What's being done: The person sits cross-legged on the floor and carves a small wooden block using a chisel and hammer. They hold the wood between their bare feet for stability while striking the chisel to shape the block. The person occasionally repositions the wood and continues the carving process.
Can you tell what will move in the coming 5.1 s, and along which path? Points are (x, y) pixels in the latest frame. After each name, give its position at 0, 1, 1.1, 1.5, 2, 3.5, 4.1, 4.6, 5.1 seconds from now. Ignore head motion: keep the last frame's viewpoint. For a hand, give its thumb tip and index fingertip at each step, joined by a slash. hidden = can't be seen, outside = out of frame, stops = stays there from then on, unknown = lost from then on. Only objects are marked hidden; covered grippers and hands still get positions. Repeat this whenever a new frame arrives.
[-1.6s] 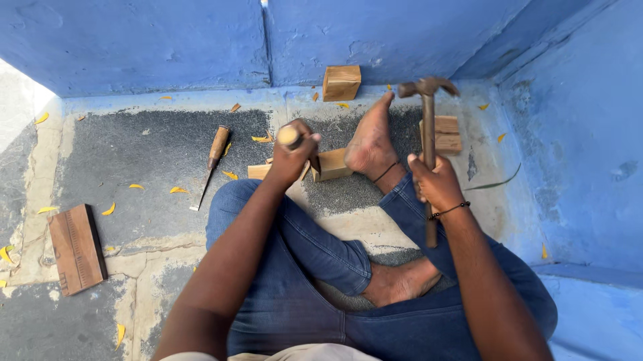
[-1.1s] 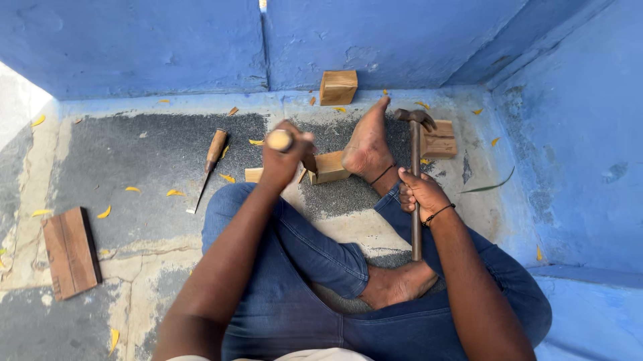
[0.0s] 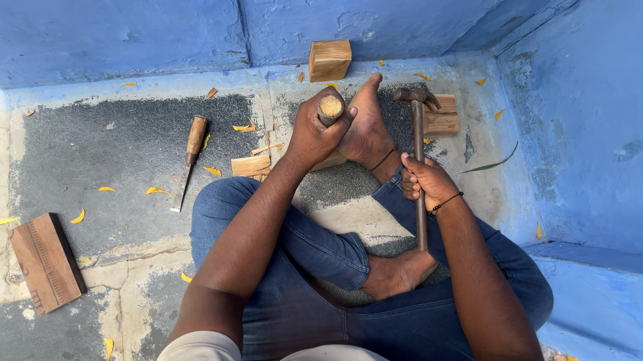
claw hammer: (419, 150) (402, 127) (422, 104) (447, 60) (570, 99) (399, 148) (401, 147) (425, 125) (426, 134)
wide chisel with grey handle: (329, 112) (330, 114) (328, 113) (328, 115) (330, 117) (313, 124) (322, 113) (325, 109) (335, 104)
left hand: (354, 111)/(343, 115) (349, 115)/(346, 107) (349, 113)/(341, 111) (346, 116)/(344, 113) (349, 118)/(337, 118) (342, 115)/(327, 119) (350, 112)/(337, 113) (350, 111)/(339, 111) (354, 106)/(344, 106)
right hand: (404, 155)/(410, 162) (411, 135)/(428, 127) (432, 120)/(452, 120) (439, 111)/(450, 105) (447, 105)/(449, 109) (385, 152)/(390, 162) (389, 149)/(393, 160) (398, 148)/(400, 156) (400, 166)/(408, 178)

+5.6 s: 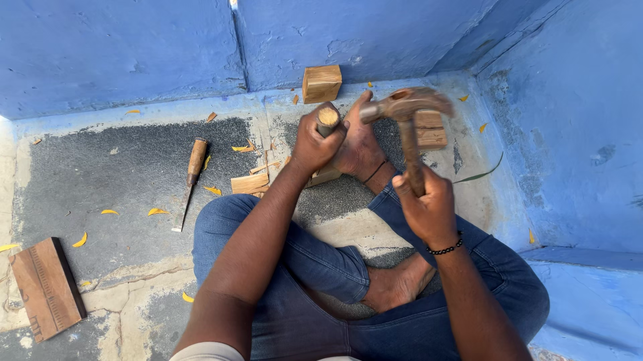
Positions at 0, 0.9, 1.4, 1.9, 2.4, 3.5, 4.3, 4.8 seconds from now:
claw hammer: (410, 150) (406, 97) (422, 86) (387, 112) (407, 154) (412, 148) (415, 160) (415, 163)
wide chisel with grey handle: (325, 124) (330, 126) (327, 130) (323, 133) (305, 152) (311, 152) (323, 136) (328, 123)
left hand: (347, 126)/(338, 128) (347, 131)/(341, 126) (343, 136)/(336, 133) (339, 136)/(332, 133) (325, 142)/(315, 144) (332, 149)/(322, 151) (350, 132)/(332, 134) (351, 123)/(339, 124)
right hand: (392, 178)/(405, 190) (453, 134)/(450, 126) (454, 138)/(449, 123) (414, 147)/(414, 139) (389, 166)/(398, 172) (395, 170)/(404, 175) (401, 169)/(404, 176) (405, 169)/(404, 177)

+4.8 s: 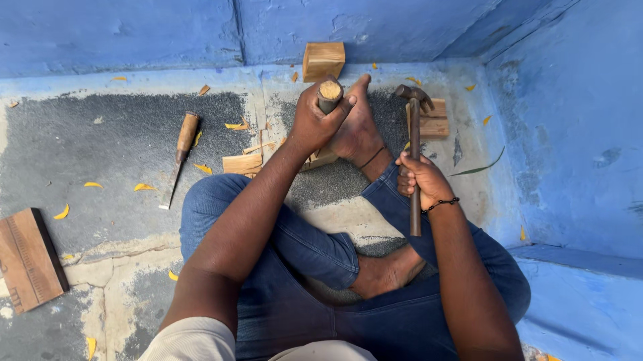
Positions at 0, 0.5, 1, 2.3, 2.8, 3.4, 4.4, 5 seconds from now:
claw hammer: (415, 148) (418, 143) (399, 103) (388, 115) (567, 86) (534, 62) (393, 153) (390, 152)
wide chisel with grey handle: (328, 100) (333, 107) (327, 104) (328, 108) (327, 111) (326, 111) (310, 131) (265, 156)
left hand: (353, 101)/(340, 102) (359, 110)/(344, 110) (350, 107)/(338, 106) (343, 115)/(338, 108) (346, 118)/(338, 117) (344, 118)/(337, 116) (313, 118)/(314, 117) (241, 142)/(251, 134)
right hand: (404, 154)/(402, 162) (400, 156)/(403, 160) (412, 133)/(423, 131) (418, 120)/(422, 115) (442, 125)/(451, 127) (448, 119)/(452, 122) (384, 171)/(390, 174) (382, 171)/(386, 174)

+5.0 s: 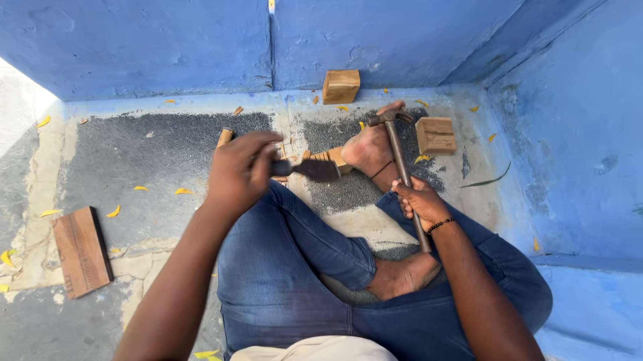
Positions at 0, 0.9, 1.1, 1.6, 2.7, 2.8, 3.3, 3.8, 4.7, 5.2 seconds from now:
claw hammer: (402, 170) (405, 176) (405, 178) (403, 188) (405, 187) (406, 190) (407, 194) (402, 251) (384, 254) (376, 254)
wide chisel with grey handle: (289, 167) (285, 314) stops
small notched wooden block: (330, 160) (343, 176) (348, 172) (347, 171) (351, 182) (346, 177) (344, 176) (340, 170) (332, 178) (331, 182)
left hand: (268, 155)/(277, 148) (329, 191)/(345, 157) (329, 183)/(347, 164) (334, 191)/(348, 158) (338, 190)/(344, 166) (342, 191)/(332, 161) (331, 196)/(329, 164) (324, 193)/(320, 152) (307, 199)/(312, 170) outside/(237, 316)
right hand: (394, 188)/(398, 191) (395, 190)/(398, 193) (395, 188)/(395, 194) (391, 196)/(391, 200) (391, 198)/(394, 196) (391, 197)/(394, 198) (394, 204)/(397, 204) (381, 258)/(385, 258) (364, 270)/(364, 269) (360, 272)/(361, 271)

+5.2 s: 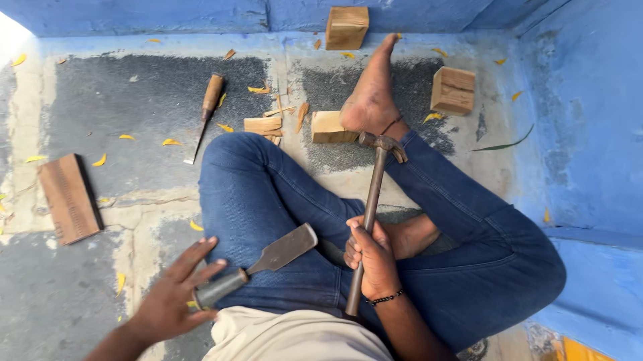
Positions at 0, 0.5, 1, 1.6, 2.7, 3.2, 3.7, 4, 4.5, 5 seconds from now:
claw hammer: (371, 209) (372, 213) (370, 214) (360, 214) (391, 183) (464, 65) (543, 115) (391, 97) (540, 95) (545, 98)
wide chisel with grey handle: (255, 268) (261, 269) (307, 82) (335, 86) (324, 75) (339, 79) (332, 76) (331, 80) (338, 81) (332, 85)
left hand: (213, 314)/(225, 261) (249, 308)/(261, 273) (334, 83)/(320, 87) (355, 84)/(341, 82) (346, 74)/(332, 76) (356, 83)/(346, 81) (350, 75)/(338, 78) (351, 78)/(343, 71) (355, 84)/(343, 83) (352, 87)/(340, 87)
right hand: (353, 226)/(354, 225) (352, 228)/(353, 227) (353, 229)/(352, 228) (345, 228)/(343, 229) (370, 211)/(369, 208) (431, 123)/(445, 125) (600, 56)/(571, 110) (428, 114)/(441, 108) (491, 94)/(501, 100) (550, 71)/(524, 104)

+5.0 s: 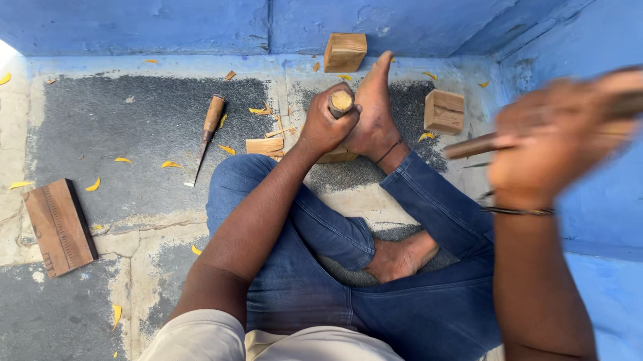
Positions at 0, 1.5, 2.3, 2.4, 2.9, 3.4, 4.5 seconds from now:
claw hammer: (553, 122) (451, 127) (448, 136) (449, 137) (443, 136) (434, 142) (562, 122)
wide chisel with grey handle: (339, 106) (333, 114) (281, 133) (282, 132) (346, 96) stops
left hand: (359, 109)/(348, 109) (353, 116)/(340, 116) (278, 114)/(271, 119) (280, 114)/(273, 118) (374, 95)/(355, 99) (371, 99)/(355, 102) (369, 97)/(357, 99)
right hand: (557, 99)/(531, 127) (425, 162)/(435, 169) (421, 172)/(429, 183) (421, 172)/(429, 184) (417, 172)/(426, 183) (410, 176)/(420, 187) (481, 141)/(485, 153)

